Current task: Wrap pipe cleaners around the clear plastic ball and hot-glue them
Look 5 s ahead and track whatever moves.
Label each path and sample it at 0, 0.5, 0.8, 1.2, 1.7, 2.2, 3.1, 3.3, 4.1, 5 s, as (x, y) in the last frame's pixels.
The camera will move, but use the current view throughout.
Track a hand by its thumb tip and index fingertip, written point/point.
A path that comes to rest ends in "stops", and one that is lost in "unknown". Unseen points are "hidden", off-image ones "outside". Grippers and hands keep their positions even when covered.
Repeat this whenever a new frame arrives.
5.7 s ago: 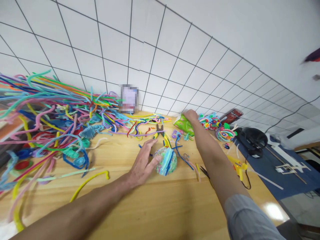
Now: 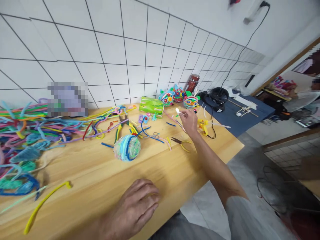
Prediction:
white tissue: (178, 111) (173, 108) (171, 110) stops
small metal scissors: (155, 135) (155, 135) (155, 135) (155, 135) (155, 135) hidden hidden (155, 135) hidden (141, 143)
left hand: (154, 201)/(161, 201) (148, 199)/(152, 200) (147, 198)/(150, 197) (148, 196)/(148, 198) (129, 167)/(119, 153) (131, 158)/(123, 138) (128, 155)/(122, 137) (127, 154)/(120, 138) stops
right hand: (180, 114)/(179, 114) (173, 112)/(171, 110) (160, 126)/(158, 125) (158, 129)/(156, 128) (146, 128)/(146, 130) (137, 149)/(138, 137) (149, 134)/(148, 130) (154, 134)/(152, 134) unknown

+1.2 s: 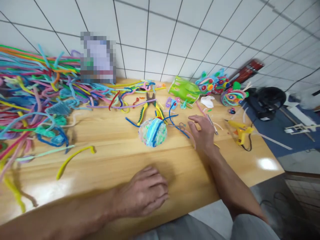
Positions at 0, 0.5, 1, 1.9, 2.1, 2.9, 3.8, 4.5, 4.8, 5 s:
plastic ball wrapped in pipe cleaners: (153, 132) (155, 133) (156, 130) (154, 129) (153, 127) stops
small metal scissors: (182, 126) (182, 126) hidden hidden (181, 126) hidden (175, 135) (164, 141) stops
left hand: (168, 193)/(167, 194) (155, 157)/(149, 140) (155, 145)/(153, 122) (154, 141)/(152, 120) (152, 139)/(149, 120) (150, 137)/(147, 117) (150, 138)/(148, 118) (152, 139)/(149, 119) stops
right hand: (190, 121)/(187, 118) (184, 118)/(179, 118) (164, 138)/(166, 124) (178, 124)/(178, 119) (180, 124)/(178, 122) unknown

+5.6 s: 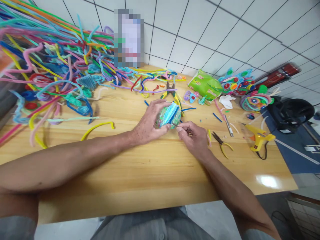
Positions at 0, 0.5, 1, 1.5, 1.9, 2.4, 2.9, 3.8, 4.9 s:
small metal scissors: (185, 130) (184, 130) (183, 130) (183, 131) (183, 131) (183, 131) (182, 131) (181, 131) (215, 114)
right hand: (178, 128)/(177, 131) (177, 129)/(176, 131) (176, 129)/(176, 131) (176, 130)/(174, 130) (176, 130)/(174, 131) (176, 130)/(175, 132) (175, 130)/(175, 133) (175, 131)/(175, 134) (214, 104)/(213, 110)

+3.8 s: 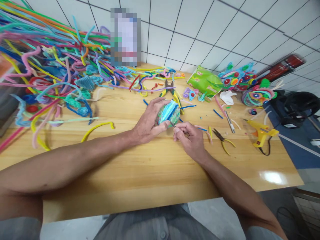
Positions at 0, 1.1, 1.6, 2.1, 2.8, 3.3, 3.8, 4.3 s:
small metal scissors: (181, 129) (215, 110) (230, 114) (230, 113) (231, 112) (223, 115) (210, 121) (210, 121)
dark blue pipe cleaner: hidden (188, 122) (188, 122) (190, 117) (215, 112) stops
right hand: (174, 129)/(174, 132) (214, 101)/(213, 106) (238, 100)/(229, 106) (196, 123)/(197, 126) (223, 110)/(227, 109) (202, 115)/(203, 111) (172, 125)/(182, 105) (171, 129)/(179, 109)

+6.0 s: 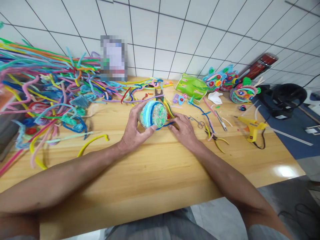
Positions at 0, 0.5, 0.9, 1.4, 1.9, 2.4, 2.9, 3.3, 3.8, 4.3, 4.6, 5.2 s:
plastic ball wrapped in pipe cleaners: (154, 115) (156, 120) (158, 119) (158, 121) stops
dark blue pipe cleaner: (169, 124) (187, 103) (193, 107) (205, 101) (144, 129) (145, 128) (174, 137) (192, 134) (186, 138) (187, 138) (180, 138) (186, 151)
left hand: (156, 127)/(147, 103) (159, 130)/(152, 107) (160, 130)/(154, 105) (154, 127)/(152, 107) (165, 130)/(162, 140) (163, 124)/(163, 133) (167, 128)/(165, 135) (170, 147)/(167, 153) (174, 154)/(169, 159) (171, 156)/(167, 162) (165, 154)/(166, 154) (163, 139)/(159, 116)
right hand: (170, 125)/(168, 122) (196, 108)/(196, 111) (193, 109)/(195, 109) (203, 105)/(202, 109) (173, 145)/(169, 147) (208, 133)/(202, 130) (195, 144)/(194, 144) (211, 123)/(212, 121) (172, 147)/(174, 147) (178, 142)/(181, 146) (217, 133)/(215, 135) (246, 127)/(254, 134)

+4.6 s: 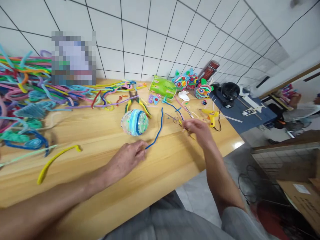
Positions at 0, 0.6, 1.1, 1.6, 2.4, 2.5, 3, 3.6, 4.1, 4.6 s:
dark blue pipe cleaner: (158, 133) (164, 144) stops
yellow hot glue gun: (211, 116) (211, 115) (203, 99) (171, 116) (170, 119) stops
left hand: (147, 151)/(148, 151) (142, 137)/(136, 116) (141, 132)/(134, 109) stops
right hand: (186, 124)/(186, 126) (207, 117)/(212, 121) (197, 107)/(197, 109) (160, 119)/(163, 116) (165, 121)/(164, 117) stops

